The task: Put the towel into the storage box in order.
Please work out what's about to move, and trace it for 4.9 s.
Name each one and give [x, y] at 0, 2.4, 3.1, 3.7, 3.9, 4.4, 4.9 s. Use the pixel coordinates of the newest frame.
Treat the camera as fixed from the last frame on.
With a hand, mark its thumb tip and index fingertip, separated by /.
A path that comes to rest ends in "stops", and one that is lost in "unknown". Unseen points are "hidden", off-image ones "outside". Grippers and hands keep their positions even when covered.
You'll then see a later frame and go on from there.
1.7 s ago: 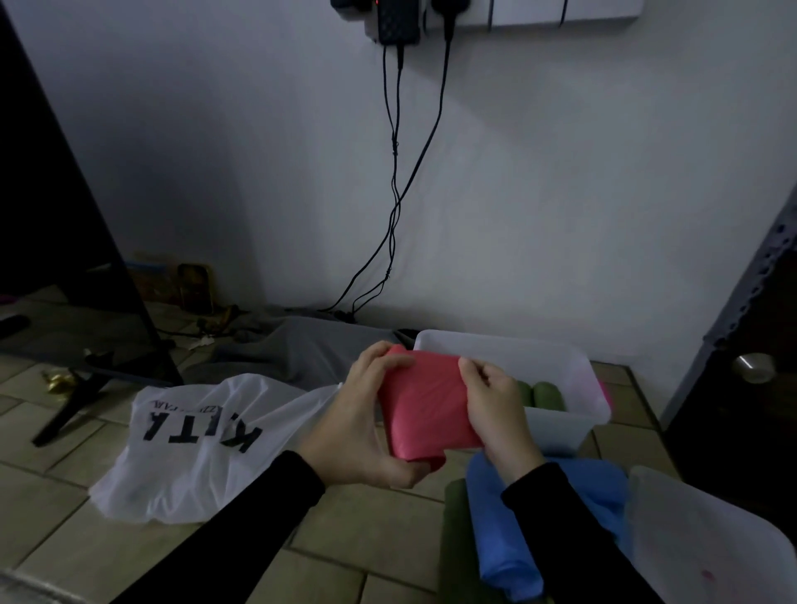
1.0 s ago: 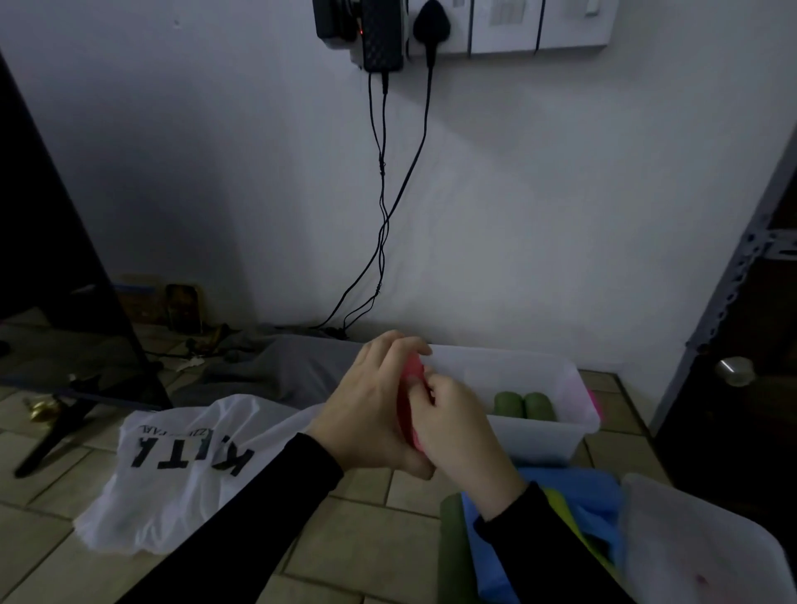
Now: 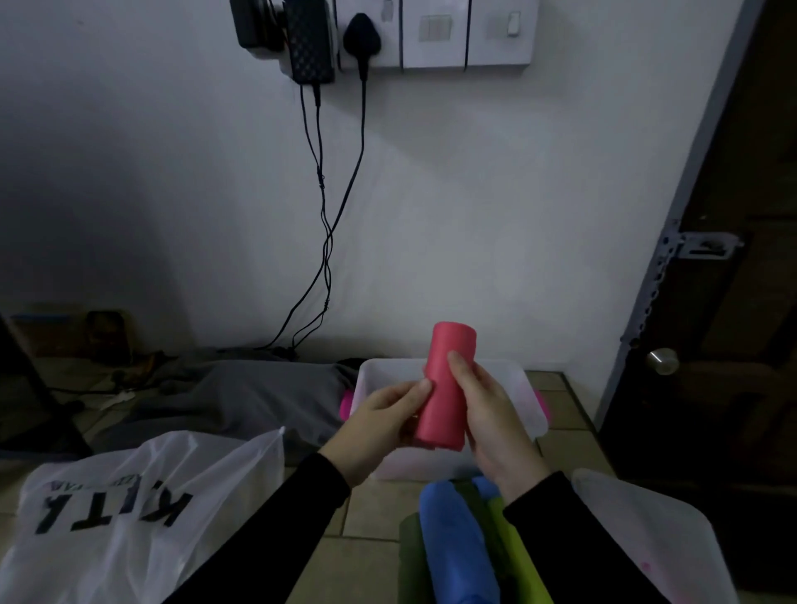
coral red towel: [446, 385] [446, 414] stops
blue towel: [456, 544] [456, 544] [458, 559] [458, 497] [449, 482] [451, 445] [434, 454]
left hand: [433, 386]/[447, 392] [450, 407]/[438, 406] outside/[461, 506] [481, 559]/[445, 413] [473, 539]/[436, 397] [438, 526]/[424, 401] [413, 523]/[399, 412]
right hand: [445, 353]/[436, 360] [514, 403]/[521, 376] [437, 526]/[478, 552] [446, 457]/[443, 464] [453, 433]/[438, 443] [488, 372]/[492, 391] [463, 404]/[462, 409]

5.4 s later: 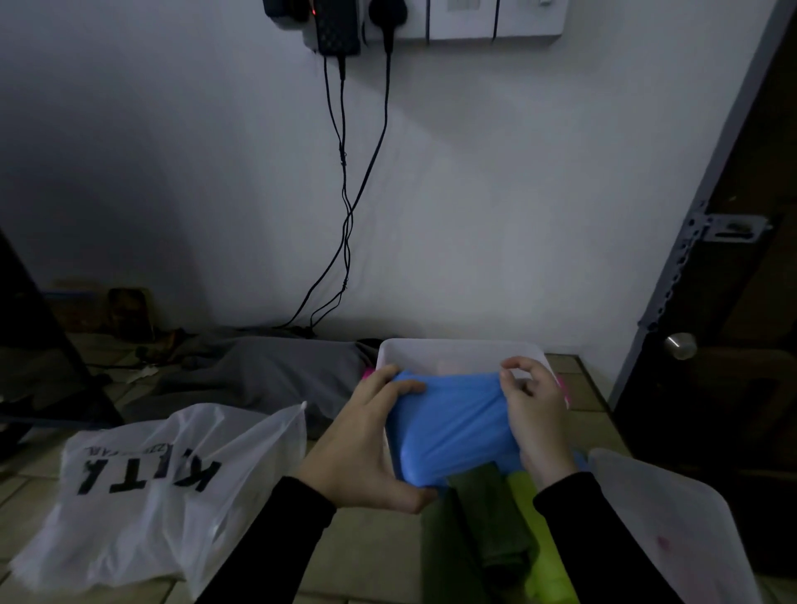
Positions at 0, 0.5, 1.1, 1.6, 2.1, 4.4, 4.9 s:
blue towel: [451, 426] [439, 384] [426, 424] [441, 412] [459, 396] [524, 391] [524, 391]
blue towel: [580, 462] [580, 462] [580, 462] [580, 462] [580, 462] [580, 462] [589, 481]
left hand: [438, 495]/[430, 385] [425, 409]/[411, 346] [445, 462]/[446, 355] [466, 455]/[465, 344] [468, 380]/[459, 351] [549, 439]/[592, 440] unknown
right hand: [503, 367]/[499, 364] [395, 384]/[410, 350] [422, 376]/[406, 393] [432, 363]/[427, 389] [461, 357]/[437, 366] [586, 431]/[583, 442] [578, 481]/[578, 471]

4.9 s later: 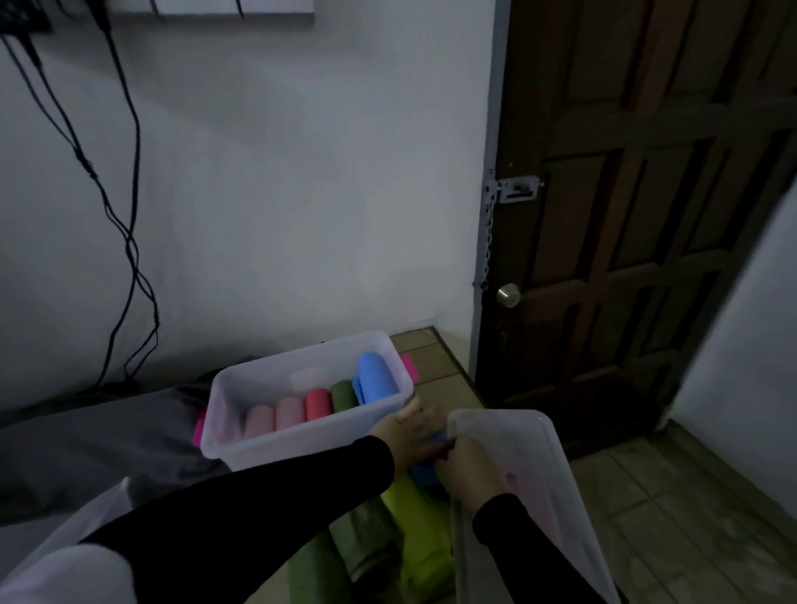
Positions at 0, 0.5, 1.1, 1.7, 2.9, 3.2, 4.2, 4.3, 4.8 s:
blue towel: [433, 455] [426, 446] [397, 404] [352, 346] [307, 364] [303, 380] [316, 362] [313, 374] [307, 364]
right hand: [439, 449]/[440, 439] [429, 453]/[431, 451] [397, 356]/[400, 379] [341, 341]/[344, 352] [370, 315]/[353, 331] [339, 311]/[332, 341] [320, 336]/[310, 351] [306, 358]/[305, 376] [312, 357]/[297, 356]

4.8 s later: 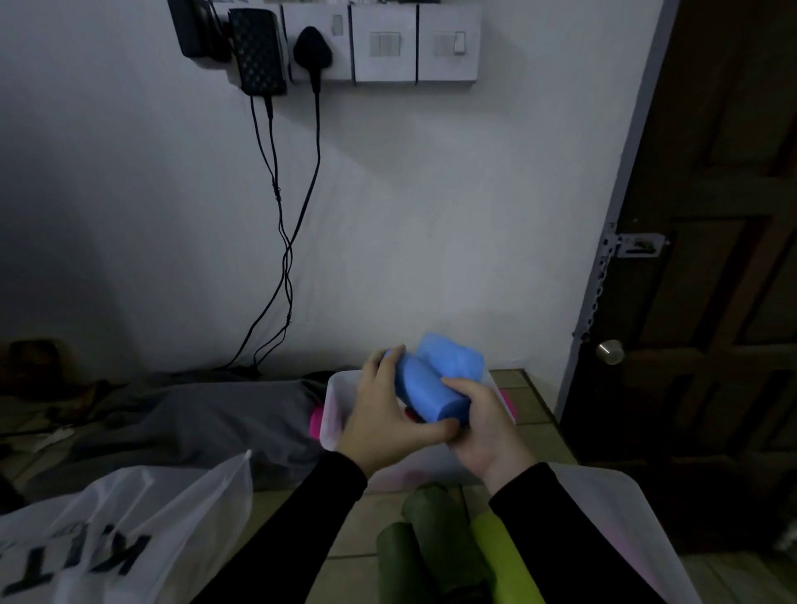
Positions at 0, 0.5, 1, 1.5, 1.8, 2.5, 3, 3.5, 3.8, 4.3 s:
blue towel: [435, 384] [436, 399] [445, 413] [427, 377] [438, 410] [444, 412] stops
dark green towel: [446, 539] [446, 539] [446, 539] [446, 539] [446, 539] [446, 539] [446, 539] [456, 549] [457, 517] [449, 469]
left hand: [460, 425]/[408, 350] [453, 431]/[434, 387] [437, 427]/[440, 356] [430, 369]/[406, 384] [430, 392]/[423, 391] [434, 413]/[425, 418] [468, 443]/[465, 433] outside/[450, 487] [470, 585]/[456, 447] [468, 547]/[433, 387]
right hand: [436, 378]/[419, 374] [435, 388]/[428, 392] [433, 391]/[422, 386] [480, 384]/[483, 385] [486, 415]/[493, 383] [490, 411]/[496, 381] [490, 433]/[484, 427] [450, 511]/[466, 535] [451, 454]/[451, 470] [445, 409]/[418, 423]

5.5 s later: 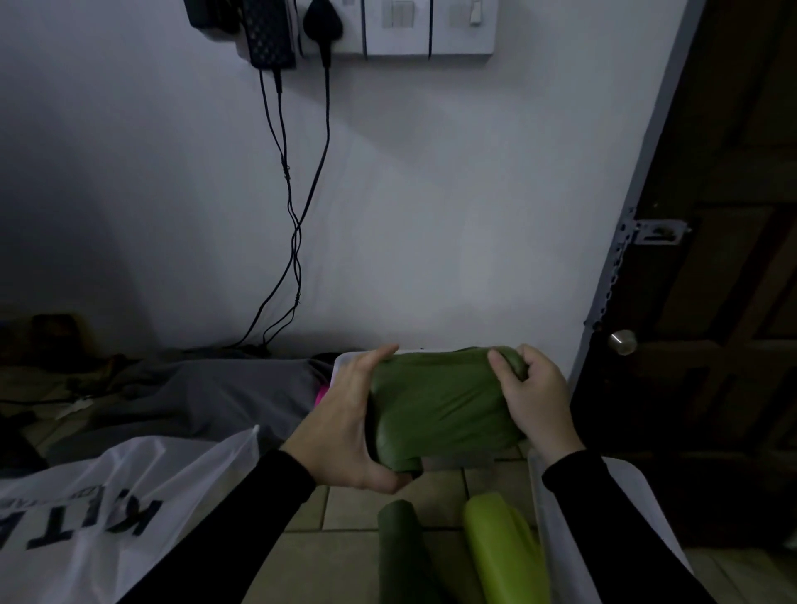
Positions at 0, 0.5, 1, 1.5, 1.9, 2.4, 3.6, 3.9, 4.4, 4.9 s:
dark green towel: [438, 406] [400, 397] [385, 393] [413, 396] [426, 383] [423, 391] [440, 400] [439, 400] [447, 381] [389, 379]
left hand: [413, 477]/[403, 339] [408, 455]/[404, 342] [407, 459]/[422, 320] [428, 449]/[434, 326] [453, 452]/[428, 315] [450, 438]/[414, 338] [458, 450]/[451, 343] [465, 453]/[432, 343] [444, 375]/[454, 394] [401, 361]/[385, 388]
right hand: [490, 351]/[510, 384] [424, 363]/[436, 337] [390, 353]/[384, 336] [414, 349]/[390, 372] [400, 354]/[404, 367] [412, 355]/[393, 385] [425, 351]/[408, 385] [437, 346]/[403, 369] [455, 334]/[430, 352] [462, 387]/[498, 362]

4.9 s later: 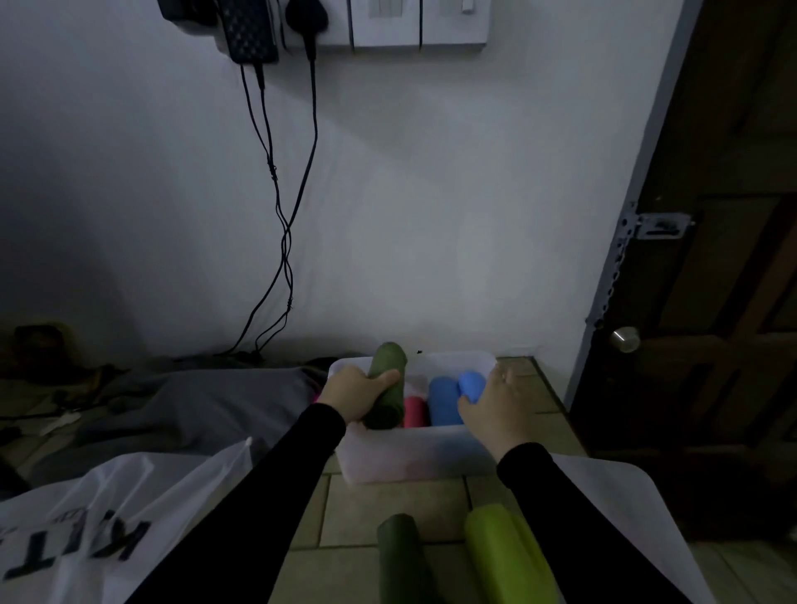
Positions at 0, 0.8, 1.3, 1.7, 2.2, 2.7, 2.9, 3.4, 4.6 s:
dark green towel: [386, 386] [370, 388] [362, 389] [361, 393] [361, 393] [361, 393] [361, 393] [361, 393] hidden
dark green towel: [405, 560] [405, 560] [405, 560] [405, 560] outside outside outside [469, 522] [351, 437]
left hand: [398, 368]/[382, 396] [368, 388]/[366, 383] [399, 406]/[368, 402] [412, 404]/[387, 412] outside/[437, 520] outside/[420, 492] outside/[405, 446] [441, 577]/[415, 419] [348, 493]/[348, 376]
right hand: [462, 393]/[499, 366] [463, 397]/[499, 378] [464, 400]/[502, 375] [489, 419]/[502, 392] [407, 576]/[427, 593] [393, 550]/[400, 576] [425, 498]/[406, 507] [455, 417]/[456, 446] [308, 401]/[317, 384]

